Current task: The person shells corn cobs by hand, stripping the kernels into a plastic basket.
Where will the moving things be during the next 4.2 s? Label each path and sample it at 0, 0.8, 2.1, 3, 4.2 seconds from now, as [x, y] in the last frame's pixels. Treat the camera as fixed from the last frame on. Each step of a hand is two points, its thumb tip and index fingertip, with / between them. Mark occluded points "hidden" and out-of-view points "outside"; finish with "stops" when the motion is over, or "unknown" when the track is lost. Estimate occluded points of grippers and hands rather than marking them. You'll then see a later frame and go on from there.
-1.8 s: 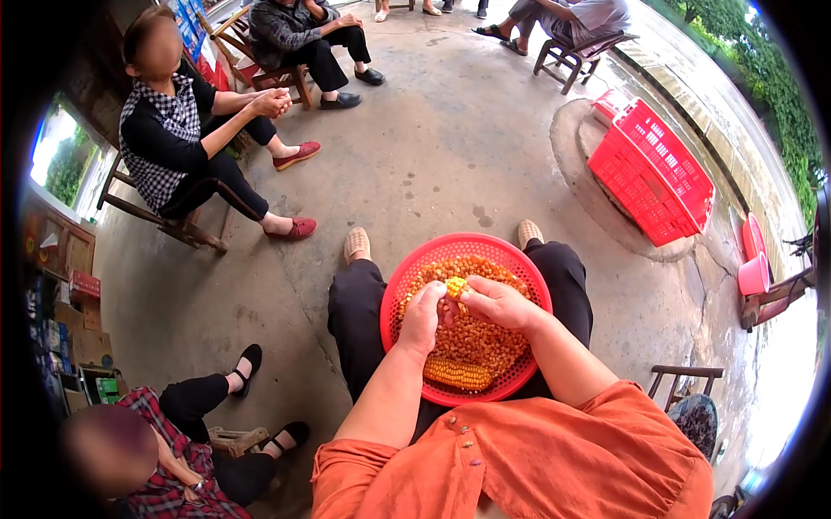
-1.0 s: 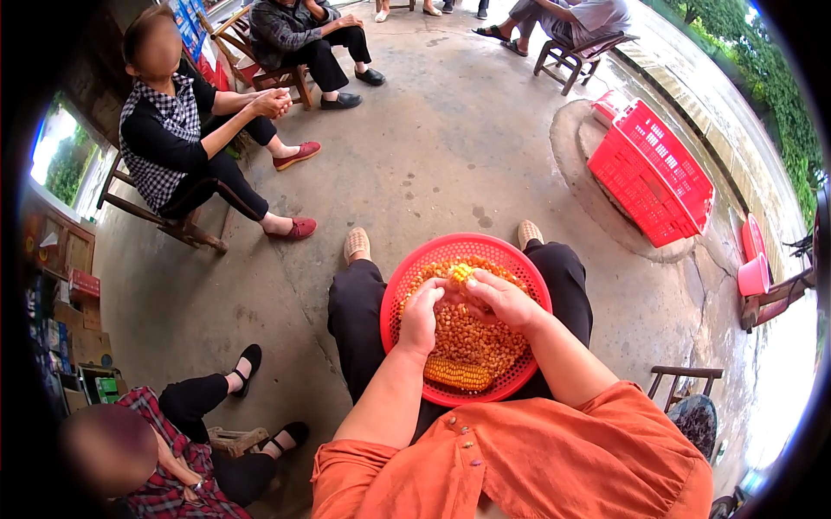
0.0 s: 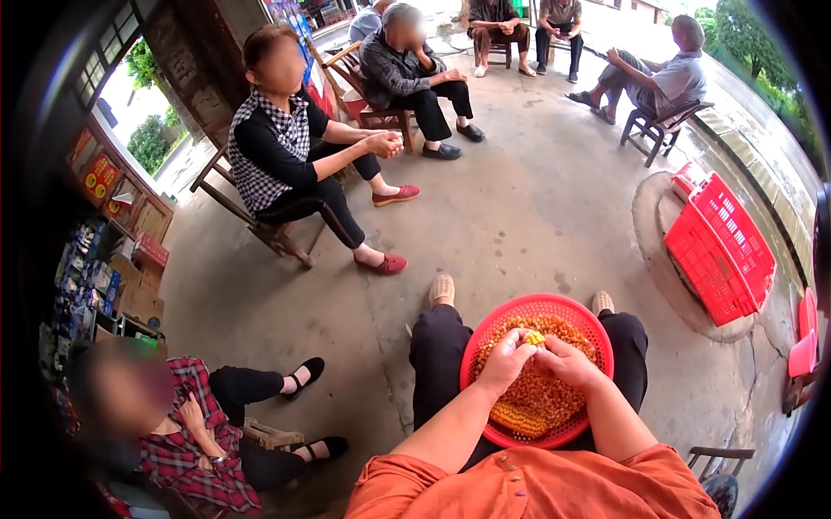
partly shelled corn cob: [534, 341] [555, 329] [541, 397] [543, 405] [560, 372]
left hand: [532, 345]/[536, 336] [540, 365]/[533, 356] unknown
right hand: [538, 349]/[534, 353] [559, 337]/[554, 349] [546, 411]/[547, 400] [548, 416]/[545, 404] [562, 380]/[558, 381]

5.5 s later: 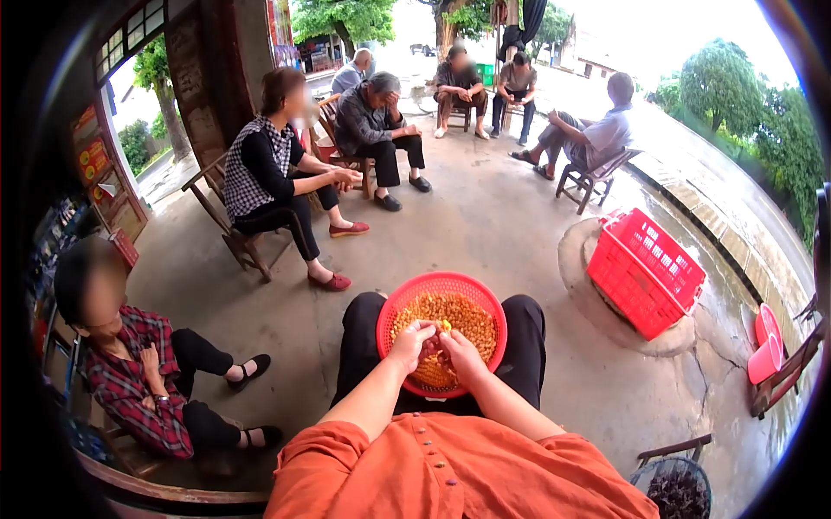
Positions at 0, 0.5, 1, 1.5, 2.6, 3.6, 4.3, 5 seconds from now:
right hand: [444, 333]/[438, 336] [444, 336]/[437, 334] [439, 339]/[438, 332] [436, 341]/[438, 333] [436, 343]/[438, 340] [437, 342]/[439, 339] [435, 348]/[438, 335] [436, 341]/[443, 330]

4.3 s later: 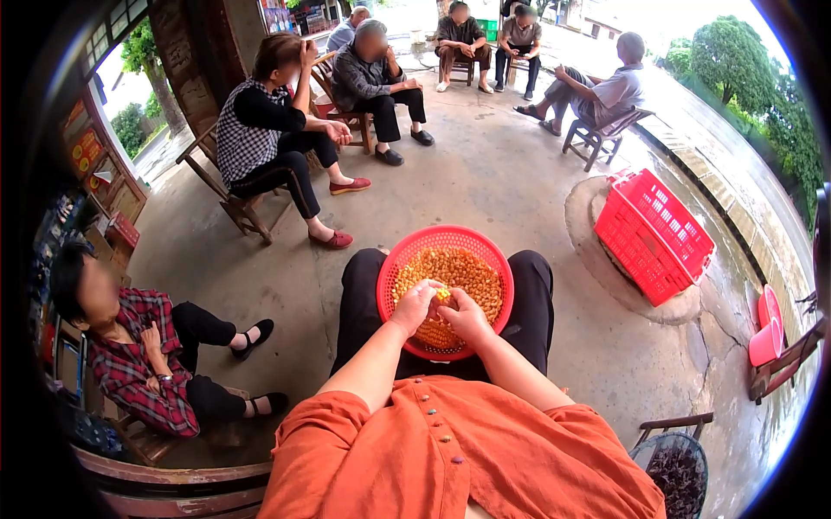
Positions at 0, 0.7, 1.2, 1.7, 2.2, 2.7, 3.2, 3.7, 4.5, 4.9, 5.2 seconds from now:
partly shelled corn cob: [441, 296] [447, 288] [442, 291] [443, 290] [441, 291] [442, 293] [445, 285] [444, 289] [427, 275] [445, 280] [446, 286]
left hand: [433, 287]/[442, 288] [440, 287]/[444, 281] [441, 294]/[447, 286] [438, 286]/[444, 284] [440, 288]/[445, 285] [434, 299]/[445, 287] [434, 284]/[442, 279] [439, 283]/[444, 280] [434, 282]/[439, 277] [448, 288]/[451, 282] [454, 294]/[453, 287]
right hand: [438, 306]/[442, 293] [440, 300]/[446, 287] [438, 301]/[443, 295] [438, 302]/[444, 298] [436, 304]/[442, 299] [438, 302]/[441, 297] [442, 297]/[443, 293] [438, 298]/[443, 290] [445, 297]/[446, 277] [458, 266]/[454, 270] [457, 270]/[456, 275]

